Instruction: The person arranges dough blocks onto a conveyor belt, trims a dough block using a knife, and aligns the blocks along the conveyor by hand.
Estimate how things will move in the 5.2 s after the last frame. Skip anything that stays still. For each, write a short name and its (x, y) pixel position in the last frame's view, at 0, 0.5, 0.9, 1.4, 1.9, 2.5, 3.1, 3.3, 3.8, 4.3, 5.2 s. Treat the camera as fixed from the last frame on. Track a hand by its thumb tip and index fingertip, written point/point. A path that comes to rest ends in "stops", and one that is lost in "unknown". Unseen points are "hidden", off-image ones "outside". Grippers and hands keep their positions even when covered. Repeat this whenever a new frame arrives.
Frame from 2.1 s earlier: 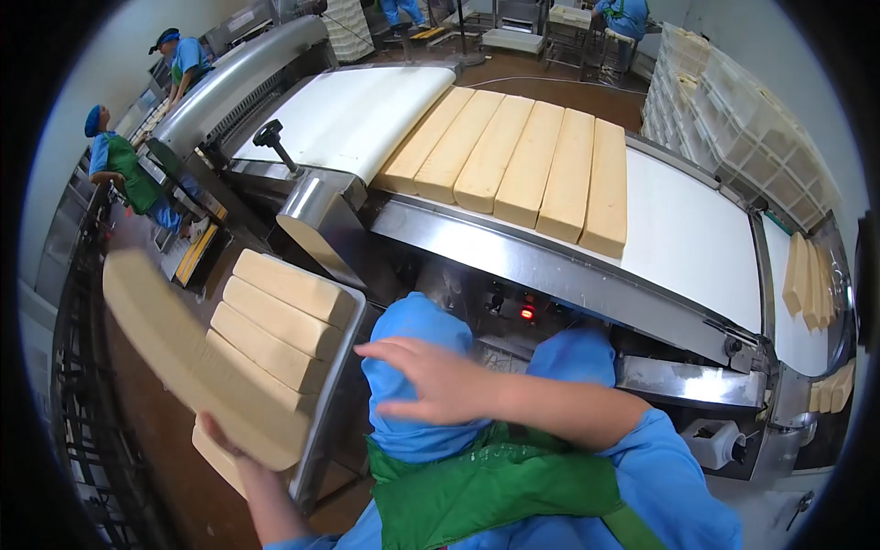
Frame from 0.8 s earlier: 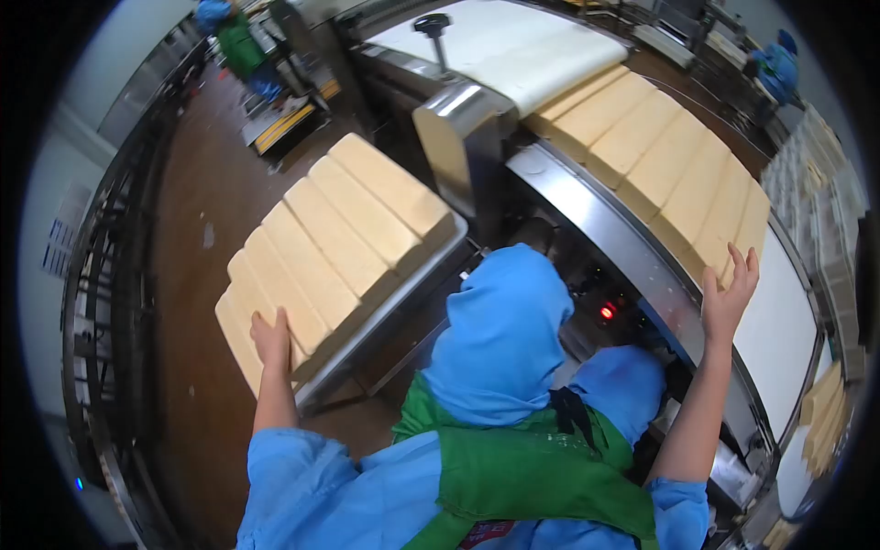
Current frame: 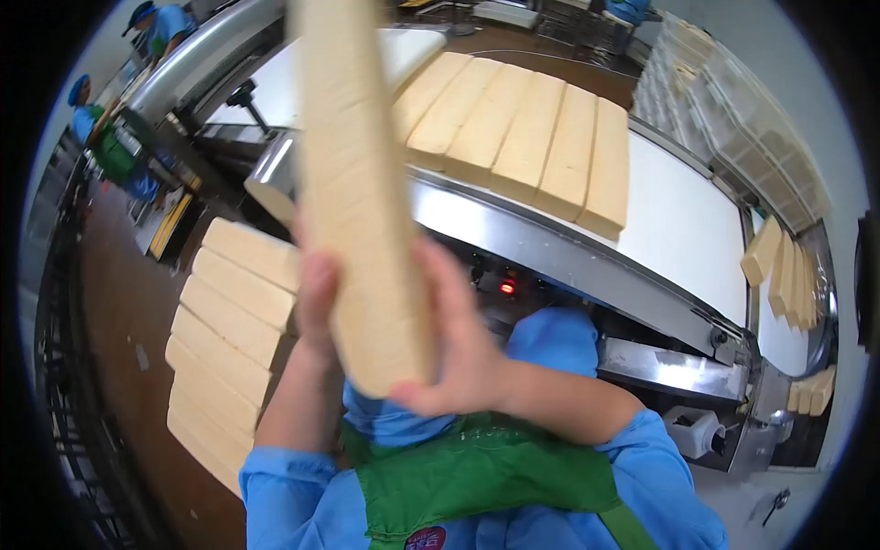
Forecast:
long pale dough block: (357, 192) (668, 182) (655, 151) stops
long pale dough block: (760, 250) (760, 250) (760, 250) (752, 245) (676, 176) (682, 163) stops
long pale dough block: (781, 272) (781, 272) (781, 272) (781, 272) (781, 272) (763, 243) (696, 198) (684, 184) (645, 176) stops
long pale dough block: hidden (779, 226) (779, 226) (779, 226) (779, 226) (779, 226) (779, 226) (779, 226) (768, 245) (749, 261) (670, 196)
long pale dough block: hidden hidden hidden hidden (785, 218) (785, 218) (785, 218) (785, 218) (785, 218) (785, 218) (774, 253)
left hand: (313, 260)/(349, 198) (595, 206)/(595, 193) (596, 218)/(600, 203) (604, 215)/(605, 201) (603, 218)/(611, 202) (599, 222)/(605, 205) (598, 222)/(606, 201) (597, 220)/(609, 200) (596, 219)/(605, 197) (593, 220)/(600, 197) (602, 216)/(610, 197)
right hand: (394, 393)/(429, 243) (649, 243)/(667, 214) (670, 219)/(673, 201) (754, 274)/(749, 284) (653, 219)/(667, 203) (759, 270)/(763, 282) (667, 248)/(688, 224) (660, 231)/(672, 210) (756, 269)/(768, 279) (733, 276)/(752, 273) (764, 270)/(777, 277)

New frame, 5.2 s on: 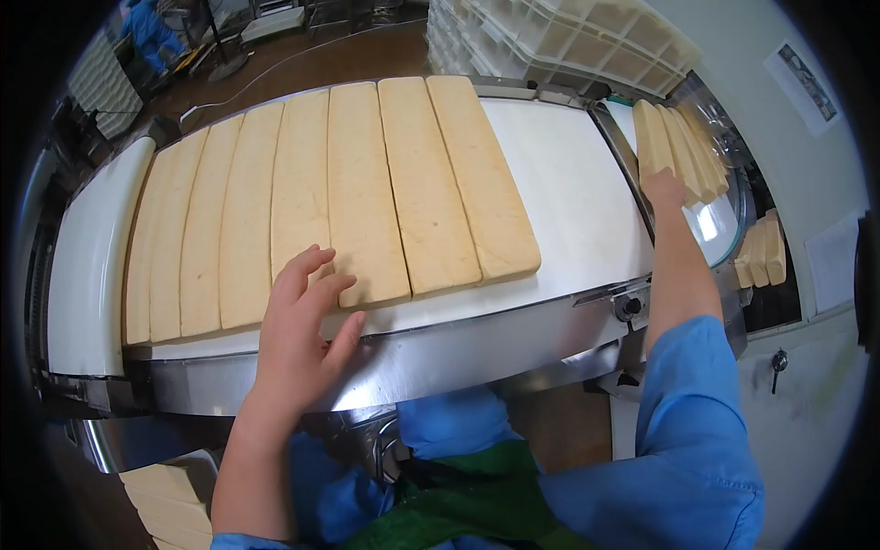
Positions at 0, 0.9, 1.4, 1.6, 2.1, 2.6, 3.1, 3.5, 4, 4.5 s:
long pale dough block: (653, 148) (567, 219) (206, 467) (210, 485) outside outside outside outside outside outside
black utility knife: hidden (667, 298) (667, 298) (608, 306) (604, 303) (607, 304) (608, 301) (612, 303) (624, 290) (628, 299)
left hand: (352, 317)/(346, 283) (399, 343)/(386, 278) (121, 351)/(204, 237) (121, 357)/(210, 244) (143, 356)/(235, 254) (160, 347)/(263, 255) (173, 362)/(280, 262) (183, 364)/(293, 264) (190, 353)/(297, 257) (190, 350)/(300, 258)
right hand: (647, 170)/(667, 168) (630, 282)/(596, 223) (589, 314)/(597, 296) (620, 307)/(626, 291) (618, 301)/(621, 289) (626, 303)/(628, 290) (622, 295)/(624, 295) (627, 297)/(628, 295) (651, 293)/(653, 286) (658, 287)/(658, 281)

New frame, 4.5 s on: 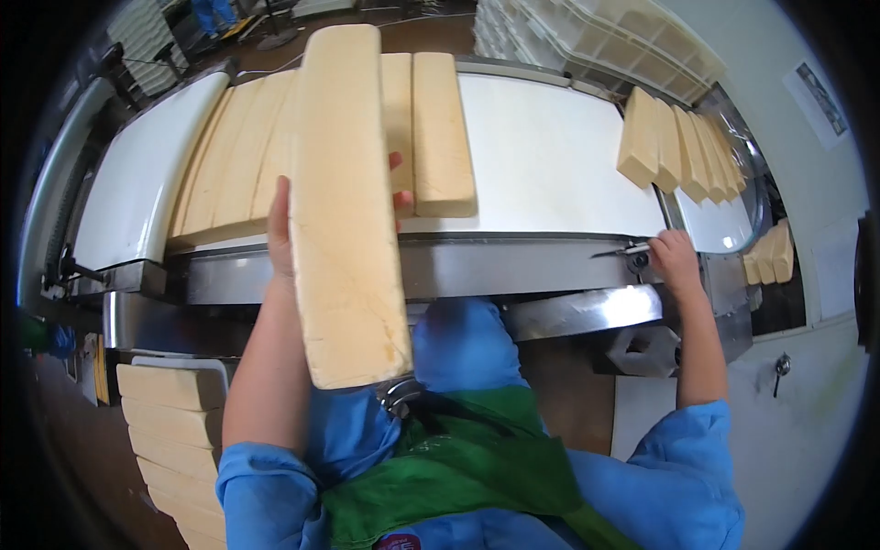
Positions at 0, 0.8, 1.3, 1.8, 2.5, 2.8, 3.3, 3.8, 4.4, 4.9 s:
long pale dough block: (346, 206) (331, 204) (333, 203) (344, 200) (346, 198) (323, 193) (361, 191) (345, 190) (436, 129) (395, 124)
black utility knife: (626, 250) (402, 56) (409, 79) (402, 180) (404, 209) (425, 297) (365, 195) (430, 305) (485, 132) (527, 85)
left hand: (269, 174)/(365, 137) (253, 183)/(372, 140) (266, 197)/(385, 161) (267, 177)/(371, 151) (272, 162)/(357, 138) (250, 157)/(331, 125) (309, 151)/(358, 144) (304, 147)/(333, 137) (405, 172)/(396, 151) (385, 215)/(381, 172)
right hand: (657, 250)/(656, 243) (424, 92)/(432, 91) (431, 113)/(441, 116) (431, 202)/(440, 199) (429, 238)/(435, 234) (440, 310)/(445, 297) (410, 211)/(422, 204) (461, 313)/(474, 296) (450, 153)/(466, 137) (505, 101)/(531, 104)

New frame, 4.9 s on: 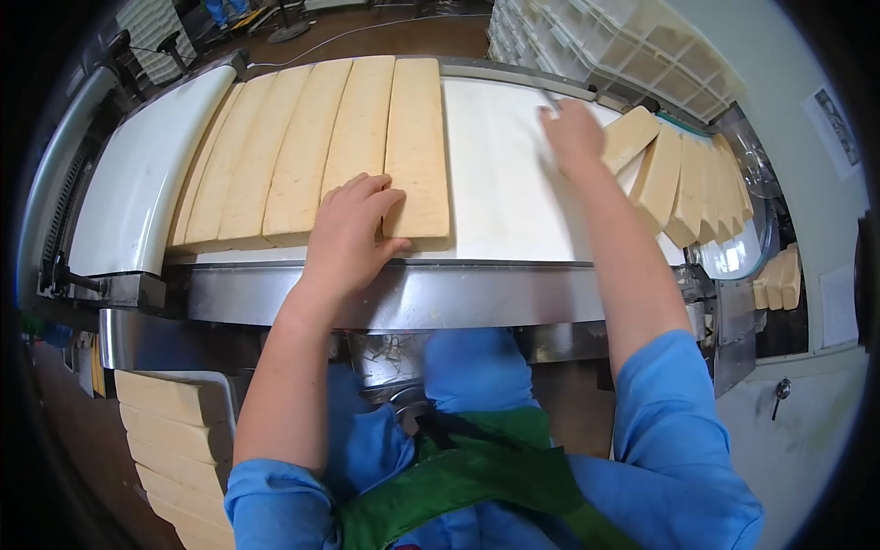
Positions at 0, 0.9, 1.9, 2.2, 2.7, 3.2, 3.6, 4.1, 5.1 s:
long pale dough block: (417, 144) (285, 147) stops
long pale dough block: (627, 139) (554, 169) (398, 225) (379, 218) (381, 223) (355, 221) (338, 217) (329, 218) (273, 238)
black utility knife: (553, 102) (613, 145) (426, 53) (398, 109) (404, 94) (399, 266) (436, 353) (389, 352) (377, 413)
left hand: (400, 241)/(397, 194) (462, 217)/(453, 187) (370, 179)/(435, 180) (354, 173)/(410, 167) (359, 178)/(400, 165) (322, 169)/(376, 157) (294, 166)/(364, 149) (278, 166)/(352, 141) (243, 180)/(276, 143)
right hand: (529, 118)/(555, 121) (574, 178)/(559, 172) (435, 74)/(462, 79) (421, 123)/(448, 124) (431, 114)/(456, 117) (445, 267)/(467, 258) (481, 337)/(499, 320) (449, 318)/(466, 302) (416, 373)/(427, 358)

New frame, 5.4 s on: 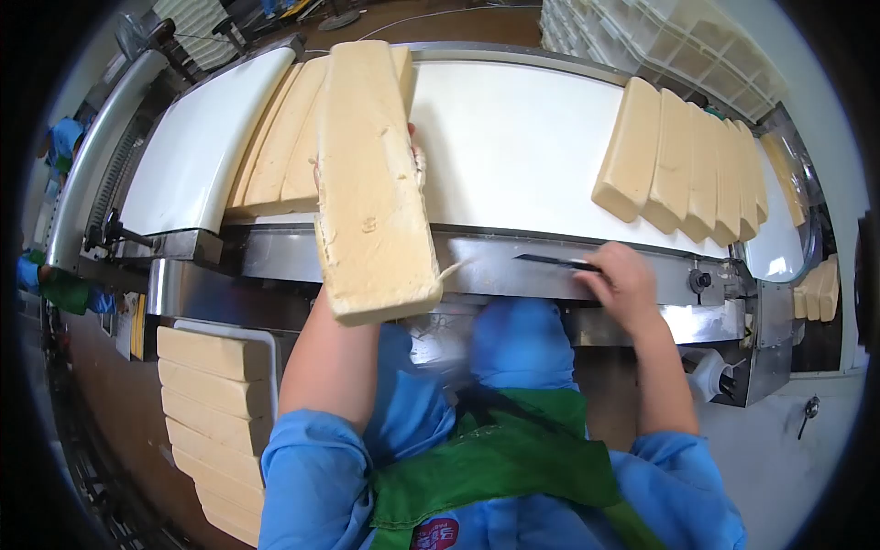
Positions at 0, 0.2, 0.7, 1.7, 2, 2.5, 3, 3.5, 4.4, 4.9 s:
long pale dough block: (374, 186) (422, 173) (470, 112) (367, 115) stops
long pale dough block: (626, 148) (626, 148) (613, 137) (364, 117) stops
long pale dough block: (668, 161) (668, 161) (668, 161) (636, 133) (613, 137) (485, 125) (485, 125) (485, 125) (464, 127) (444, 131)
long pale dough block: (701, 173) (701, 173) (701, 173) (701, 173) (701, 173) (652, 146) (551, 122) (551, 122) (551, 122) (508, 127)
long pale dough block: (727, 181) (727, 181) (727, 181) (727, 181) (727, 181) (727, 181) (690, 151) (609, 130) (609, 130) (560, 125)
long pale dough block: (747, 183) (747, 183) (747, 183) (747, 183) (747, 183) (747, 183) (747, 183) (712, 161) (690, 177) (603, 135)
long pale dough block: (759, 176) (759, 176) (759, 176) (759, 176) (759, 176) (759, 176) (759, 176) (759, 176) (729, 179) (627, 121)
black utility knife: (564, 263) (644, 256) stops
left hand: (345, 143)/(384, 115) (407, 127)/(446, 114) (450, 146)/(441, 123) (335, 202)/(317, 158) (350, 203)/(334, 157) (391, 197)/(384, 153) (424, 211)/(425, 153) (445, 212)/(448, 160) (434, 212)/(441, 152) (433, 214)/(430, 145)
right hand: (583, 275)/(591, 261) (627, 244)/(645, 218) (611, 168)/(626, 155) (617, 191)/(643, 160) (604, 171)/(624, 165) (639, 186)/(672, 177) (678, 192)/(703, 182) (711, 205)/(723, 211) (753, 194)/(749, 205) (625, 152)/(638, 135)

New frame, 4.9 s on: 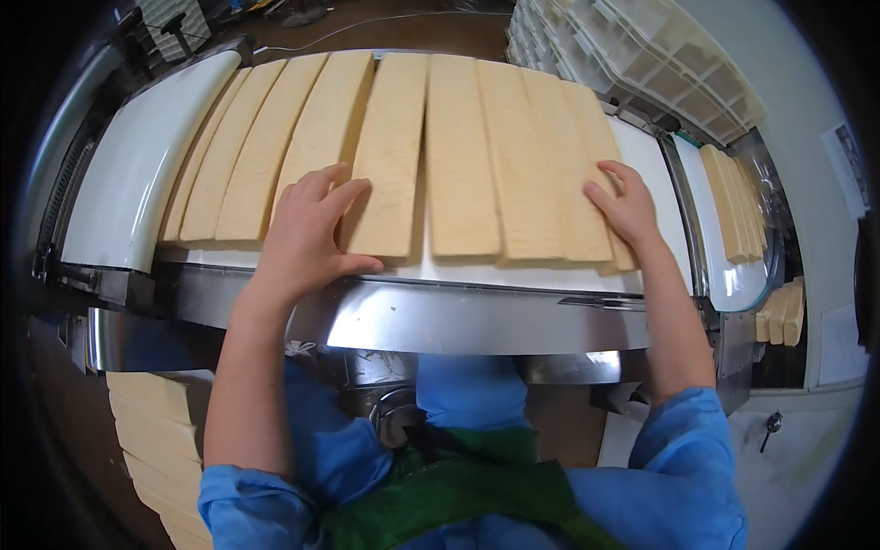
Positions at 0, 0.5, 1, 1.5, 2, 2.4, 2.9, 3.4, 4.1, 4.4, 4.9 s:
long pale dough block: (388, 154) (366, 136) (361, 131) (340, 128) stops
long pale dough block: (459, 154) (401, 137) stops
long pale dough block: (520, 158) (391, 200) hidden hidden hidden hidden hidden hidden hidden hidden hidden
long pale dough block: (567, 165) (527, 165) (492, 175) hidden hidden hidden hidden hidden hidden hidden hidden
long pale dough block: (602, 165) (503, 198) (189, 433) stops
left hand: (367, 265)/(364, 184) (365, 244)/(357, 182) (364, 244)/(350, 186) (254, 253)/(244, 263) (336, 353)/(319, 335) (354, 367)/(352, 342) (345, 340)/(343, 313) (351, 337)/(349, 311) (364, 337)/(360, 311) stops
right hand: (590, 188)/(606, 166) (555, 269)/(578, 202) (485, 241)/(513, 185) (381, 393)/(373, 369) (379, 421)/(377, 412) (401, 434)/(403, 416) (399, 431)/(402, 415) (402, 427)/(402, 412) (401, 424)/(403, 411) stops

